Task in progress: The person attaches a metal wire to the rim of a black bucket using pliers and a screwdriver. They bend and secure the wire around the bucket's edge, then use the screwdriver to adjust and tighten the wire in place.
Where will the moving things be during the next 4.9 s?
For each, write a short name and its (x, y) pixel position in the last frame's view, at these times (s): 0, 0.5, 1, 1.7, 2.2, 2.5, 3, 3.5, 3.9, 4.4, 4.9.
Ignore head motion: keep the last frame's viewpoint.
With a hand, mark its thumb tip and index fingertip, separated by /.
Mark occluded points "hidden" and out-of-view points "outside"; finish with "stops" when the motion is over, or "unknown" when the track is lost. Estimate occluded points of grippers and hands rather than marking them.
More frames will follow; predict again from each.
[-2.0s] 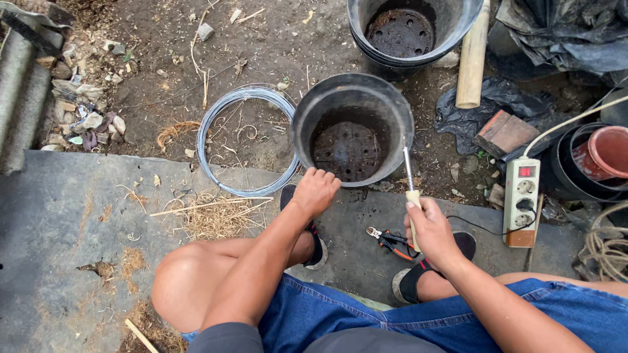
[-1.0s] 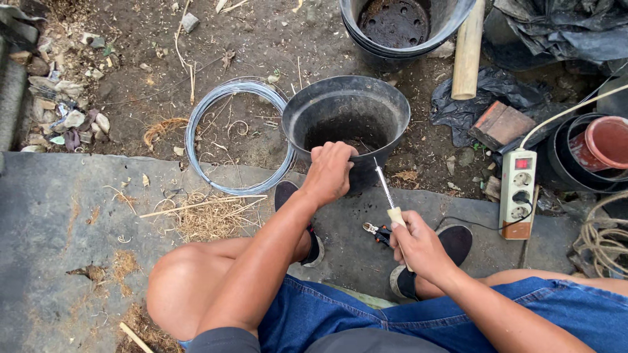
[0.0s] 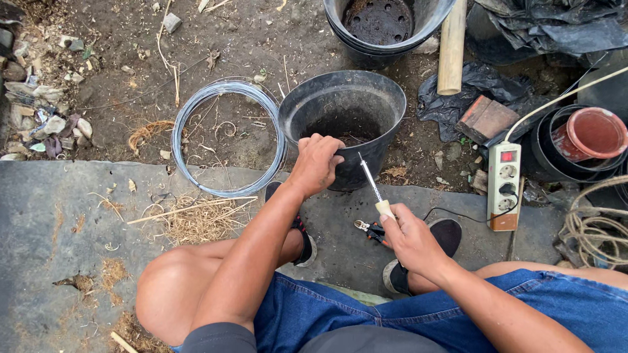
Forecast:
black plastic pot: (342, 123) (343, 123) (343, 123) (344, 123) (343, 122) (343, 122) (344, 123) (345, 123) (344, 123) (338, 121) (361, 128)
soldering iron with cream handle: (383, 206) (384, 205) (384, 205) (386, 206) (385, 205) (386, 205) (387, 206) (388, 206) (393, 204) (390, 207) (464, 151)
left hand: (339, 158)/(343, 149) (339, 159)/(343, 151) (340, 159)/(345, 150) (341, 160)/(346, 151) (341, 160)/(345, 153) (341, 159)/(348, 149) (342, 161)/(352, 151) (343, 161)/(353, 154) (342, 161)/(352, 154) (335, 156)/(341, 148) (307, 176)/(316, 172)
right hand: (383, 218)/(382, 217) (385, 216)/(384, 216) (385, 216)/(385, 216) (387, 216)/(383, 219) (387, 215)/(384, 218) (386, 215)/(384, 219) (388, 216)/(390, 215) (385, 217)/(397, 213) (398, 202)/(388, 214) (390, 221)/(403, 217) (450, 140)/(445, 147)

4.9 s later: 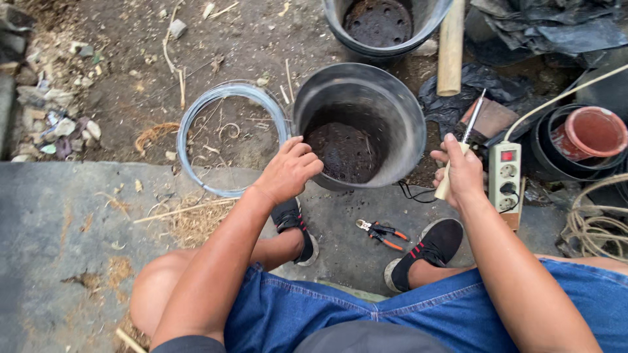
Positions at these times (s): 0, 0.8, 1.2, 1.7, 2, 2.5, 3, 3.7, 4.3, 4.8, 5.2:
black plastic pot: (358, 126) (352, 133) (353, 132) (346, 135) (347, 136) (345, 135) (344, 135) (330, 120) (339, 131) (319, 113) (319, 115)
soldering iron with cream handle: (460, 149) (423, 157) (410, 171) (415, 171) (410, 172) (405, 175) (403, 177) (401, 167) (412, 205) (383, 202) (373, 196)
left hand: (307, 173)/(315, 169) (284, 158)/(292, 147) (322, 172)/(307, 170) (305, 174)/(302, 166) (305, 170)/(283, 161) (379, 196)/(375, 187) (367, 198)/(366, 186) (344, 157)/(344, 154) (353, 160)/(350, 158) (336, 151)/(334, 148) (334, 150)/(332, 148)
right hand: (446, 138)/(442, 145) (400, 157)/(407, 157) (385, 167)/(395, 168) (390, 164)/(403, 165) (384, 168)/(400, 166) (379, 172)/(394, 172) (378, 176)/(393, 175) (395, 171)/(393, 172) (410, 212)/(408, 208) (383, 209)/(384, 206) (372, 203)/(377, 200)

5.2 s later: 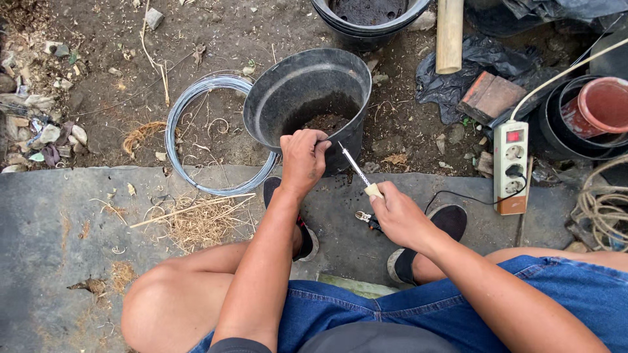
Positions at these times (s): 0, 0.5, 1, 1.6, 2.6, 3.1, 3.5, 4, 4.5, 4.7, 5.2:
black plastic pot: (308, 106) (310, 105) (310, 105) (310, 106) (311, 110) (312, 114) (319, 120) (328, 135) (314, 115) stops
soldering iron with cream handle: (372, 189) (371, 189) (371, 189) (372, 193) (373, 203) (373, 209) (388, 219) (397, 215) (380, 190) (375, 196) (376, 194)
left hand: (327, 143)/(324, 141) (328, 144)/(325, 143) (329, 145)/(326, 142) (326, 151)/(329, 143) (325, 167)/(328, 160) (320, 173)/(318, 167) (326, 189)/(330, 180) (335, 205)/(336, 196) (325, 155)/(324, 148) stops
right hand: (371, 197)/(376, 193) (371, 196)/(375, 192) (371, 196)/(376, 192) (371, 197)/(376, 197) (371, 210)/(380, 205) (372, 216)/(379, 211) (386, 224)/(390, 221) (393, 219)/(395, 221) (380, 201)/(383, 196) (373, 203)/(380, 197) (374, 200)/(381, 194)

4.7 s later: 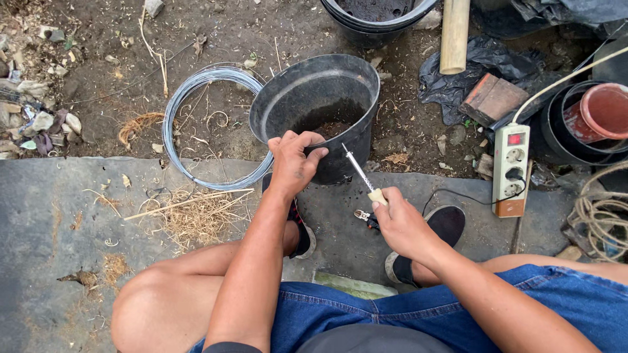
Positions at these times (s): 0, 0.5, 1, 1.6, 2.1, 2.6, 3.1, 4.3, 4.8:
black plastic pot: (316, 112) (317, 111) (318, 111) (321, 113) (328, 113) (375, 128) (376, 114) (342, 121) (343, 115)
soldering iron with cream handle: (377, 196) (377, 194) (378, 193) (381, 196) (445, 154) (454, 148) (427, 167) (415, 160) (419, 155)
left hand: (325, 152)/(322, 144) (326, 152)/(323, 143) (329, 153)/(326, 145) (332, 156)/(334, 150) (324, 152)/(328, 147) (314, 178)/(331, 172) (310, 163)/(315, 176) (347, 190)/(351, 184) (347, 185)/(350, 180)
right hand: (375, 202)/(382, 197) (376, 200)/(383, 194) (375, 199)/(382, 194) (378, 201)/(380, 206) (432, 159)/(430, 157) (432, 146)/(435, 148) (396, 165)/(406, 164) (392, 159)/(404, 158) (395, 155)/(411, 153)

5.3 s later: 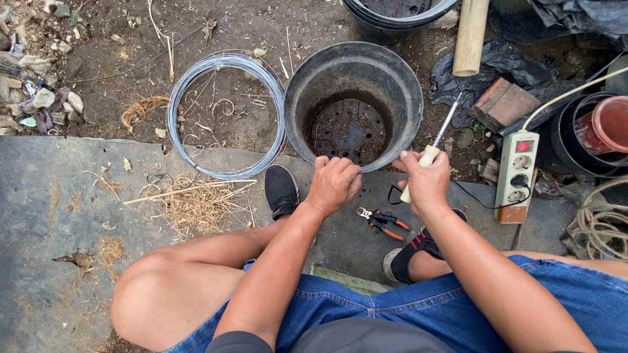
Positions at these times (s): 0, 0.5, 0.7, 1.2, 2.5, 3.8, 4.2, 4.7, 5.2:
black plastic pot: (353, 108) (333, 86) (333, 87) (333, 87) (342, 91) (342, 90) (335, 88) (336, 95) (230, 49)
soldering iron with cream handle: (430, 154) (381, 185) (376, 189) (375, 187) (383, 196) (387, 192) (388, 199) (441, 150) (437, 137)
left hand: (359, 174)/(357, 173) (335, 132)/(336, 127) (336, 133)/(335, 129) (336, 134)/(335, 131) (343, 144)/(346, 141) (348, 143)/(353, 139) (341, 137)/(342, 135) (337, 155)/(337, 152) (225, 60)/(222, 48)
right hand: (406, 151)/(420, 153) (380, 191)/(378, 189) (376, 195)/(376, 195) (374, 193)/(374, 193) (381, 202)/(382, 204) (384, 197)/(386, 199) (384, 202)/(392, 200) (435, 152)/(433, 153) (432, 141)/(427, 143)

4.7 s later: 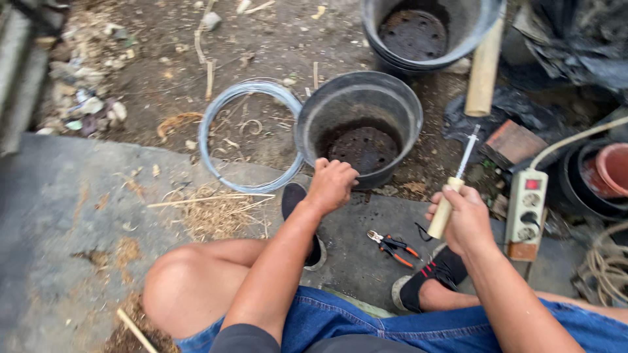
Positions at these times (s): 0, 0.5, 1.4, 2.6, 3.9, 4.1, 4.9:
black plastic pot: (359, 127) (274, 83) (309, 4) stops
soldering iron with cream handle: (453, 184) (450, 173) (447, 176) (481, 110) (458, 106) (450, 148) (444, 186)
stack of black plastic pots: (428, 27) (428, 27) (428, 27) (428, 25) (400, 47) (390, 52) (381, 60)
left hand: (355, 181)/(356, 178) (268, 91)/(267, 81) (386, 72)/(391, 48) (405, 88)/(408, 89) (429, 55)/(429, 50) (394, 131)/(389, 112) (334, 92)/(324, 82)
right hand: (447, 186)/(446, 187) (445, 176)/(440, 177) (443, 180)/(438, 180) (471, 92)/(468, 107) (451, 85)/(459, 93) (442, 136)/(447, 139) (442, 181)/(450, 182)

